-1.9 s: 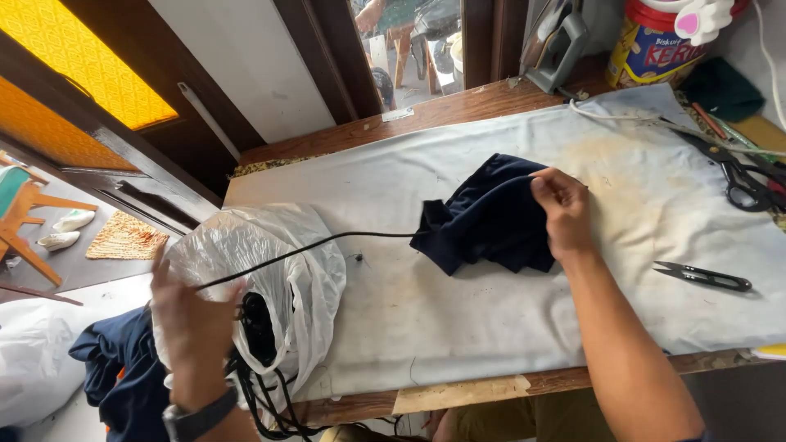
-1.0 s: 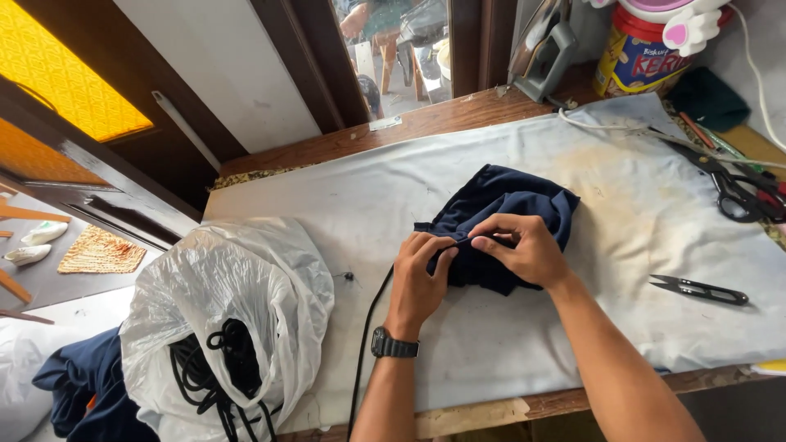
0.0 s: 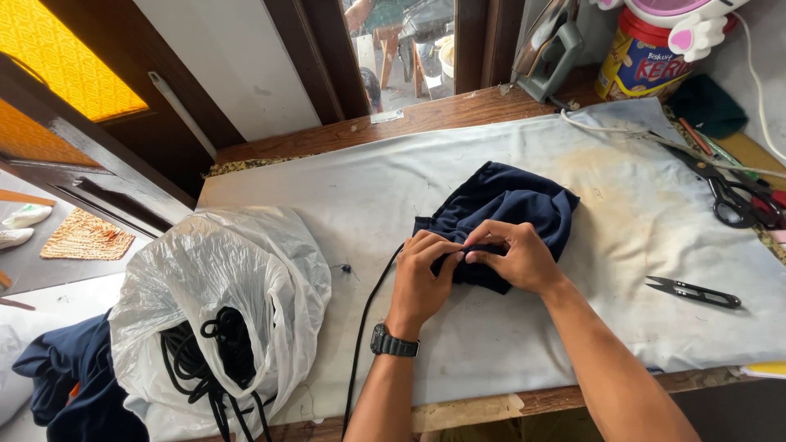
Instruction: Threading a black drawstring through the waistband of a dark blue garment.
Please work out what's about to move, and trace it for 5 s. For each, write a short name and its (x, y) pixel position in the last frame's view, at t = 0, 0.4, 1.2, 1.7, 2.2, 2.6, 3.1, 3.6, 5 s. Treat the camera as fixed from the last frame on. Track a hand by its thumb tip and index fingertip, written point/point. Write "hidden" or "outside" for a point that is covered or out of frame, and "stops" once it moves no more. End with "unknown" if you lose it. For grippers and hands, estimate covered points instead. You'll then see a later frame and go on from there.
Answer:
dark blue garment: (504, 215) (504, 215) (484, 233) (499, 214) (497, 219) stops
left hand: (462, 251)/(464, 251) (459, 248)/(456, 250) (424, 238)/(412, 245) (463, 253)/(454, 252) (458, 253)/(452, 257) (456, 251)/(453, 253) (451, 249)/(449, 251) (460, 251)/(455, 255) (464, 252)/(458, 252)
right hand: (463, 258)/(465, 247) (467, 249)/(470, 245) (505, 221)/(506, 224) (466, 250)/(467, 234) (461, 256)/(459, 253) (467, 249)/(466, 246) stops

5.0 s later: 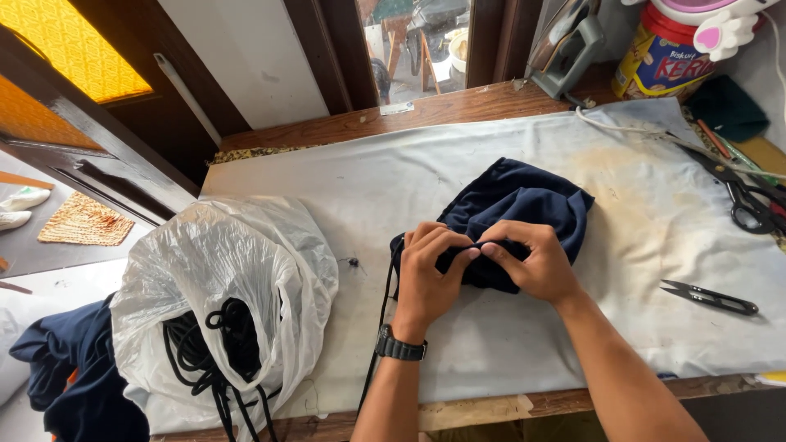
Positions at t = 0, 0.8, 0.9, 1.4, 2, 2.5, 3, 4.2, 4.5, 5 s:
dark blue garment: (508, 214) (510, 214) (511, 213) (491, 230) (506, 209) stops
left hand: (479, 248)/(471, 248) (477, 255)/(474, 253) (476, 252)/(468, 250) (412, 225)/(395, 235) (478, 244)/(473, 250) (478, 247)/(475, 250) (483, 247)/(475, 251) (468, 244)/(467, 249) (476, 248)/(474, 251) (487, 257)/(487, 248)
right hand: (481, 242)/(476, 247) (479, 248)/(480, 255) (482, 244)/(483, 252) (541, 203)/(542, 209) (478, 243)/(479, 236) (481, 244)/(480, 242) (487, 241)/(487, 242) (485, 240)/(482, 240) (475, 247)/(475, 249) (477, 245)/(484, 258)

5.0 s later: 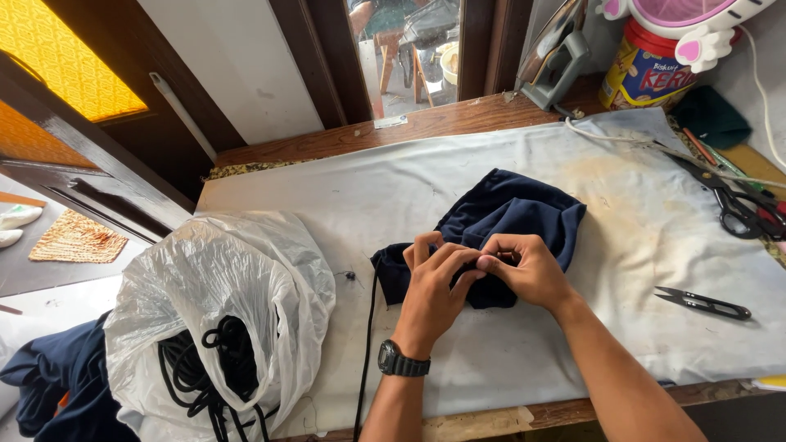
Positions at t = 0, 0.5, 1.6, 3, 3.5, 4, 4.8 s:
dark blue garment: (497, 225) (496, 225) (499, 225) (495, 227) (495, 226) (481, 243) (497, 229)
left hand: (483, 268)/(483, 259) (465, 255)/(462, 257) (471, 260)/(475, 258) (470, 259)/(462, 262) (479, 266)/(464, 268) (415, 237)/(403, 249) (478, 267)/(466, 273)
right hand: (473, 256)/(481, 269) (485, 258)/(484, 252) (475, 255)/(469, 256) (476, 262)/(472, 260) (474, 263)/(473, 265) (528, 225)/(524, 230) (476, 264)/(474, 268)

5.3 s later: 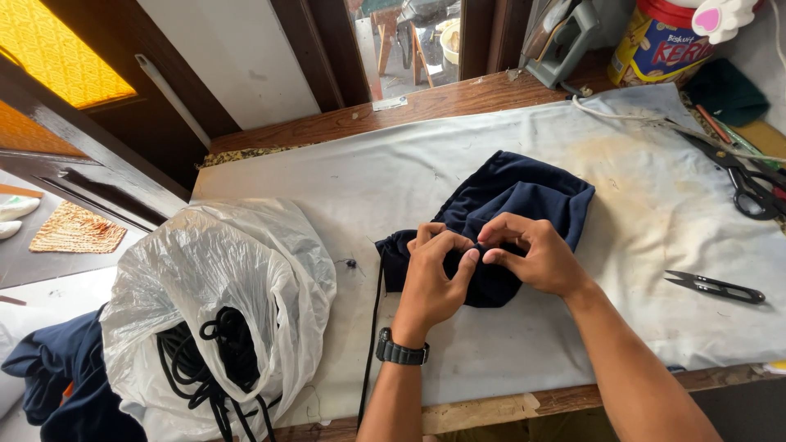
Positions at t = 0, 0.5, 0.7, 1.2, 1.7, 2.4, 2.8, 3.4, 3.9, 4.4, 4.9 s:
left hand: (477, 253)/(475, 256) (478, 255)/(478, 255) (479, 256)/(480, 253) (476, 247)/(476, 250) (481, 259)/(479, 260) (479, 248)/(475, 248) (479, 251)/(472, 257) (480, 256)/(482, 247) (481, 257)/(478, 258) (488, 269)/(491, 262) (482, 264)/(480, 262)
right hand: (479, 255)/(481, 242) (484, 254)/(483, 241) (481, 254)/(488, 242) (487, 247)/(483, 249) (482, 259)/(482, 267) (478, 249)/(479, 253) (479, 250)/(478, 255) (480, 248)/(480, 255) (482, 257)/(480, 260) (483, 261)/(475, 243) (485, 262)/(478, 254)

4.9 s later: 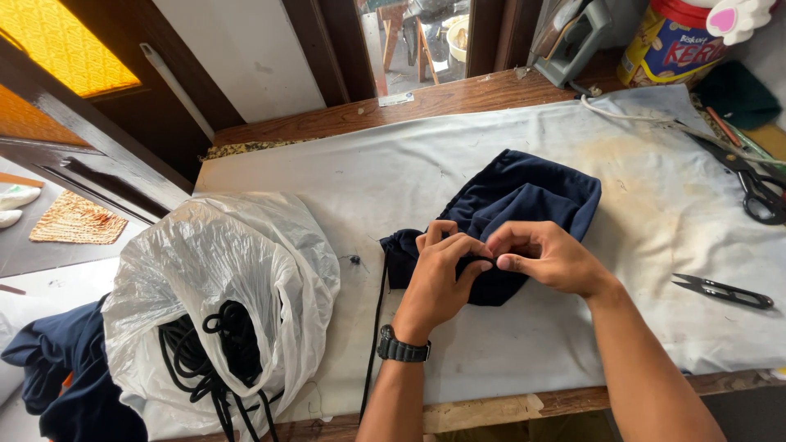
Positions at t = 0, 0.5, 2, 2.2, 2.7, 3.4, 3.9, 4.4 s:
dark blue garment: (508, 214) (508, 214) (505, 216) (498, 226) (496, 230) (502, 210) stops
black drawstring: (375, 331) (376, 329) (380, 303) (379, 307) (376, 317) (371, 331) stops
left hand: (489, 263)/(488, 261) (493, 271)/(490, 268) (482, 260)/(474, 249) (466, 248)/(451, 246) (413, 224)/(397, 233) (481, 239)/(477, 240) (476, 246)/(466, 243) (475, 244)/(470, 250)
right hand: (492, 261)/(485, 253) (486, 264)/(492, 274) (501, 249)/(499, 259) (515, 234)/(510, 248) (599, 185)/(583, 196) (485, 240)/(481, 234) (490, 240)/(485, 242) (483, 244)/(480, 246)

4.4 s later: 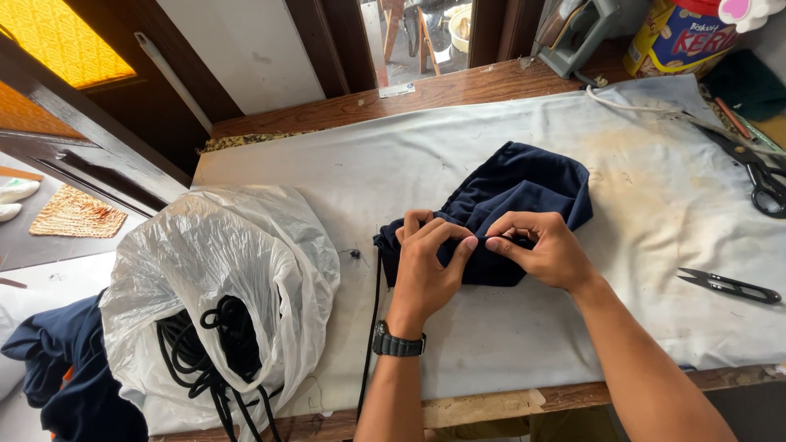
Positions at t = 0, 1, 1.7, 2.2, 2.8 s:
left hand: (477, 239)/(473, 245) (468, 233)/(464, 244) (468, 228)/(467, 239) (477, 234)/(473, 244) (486, 237)/(476, 218)

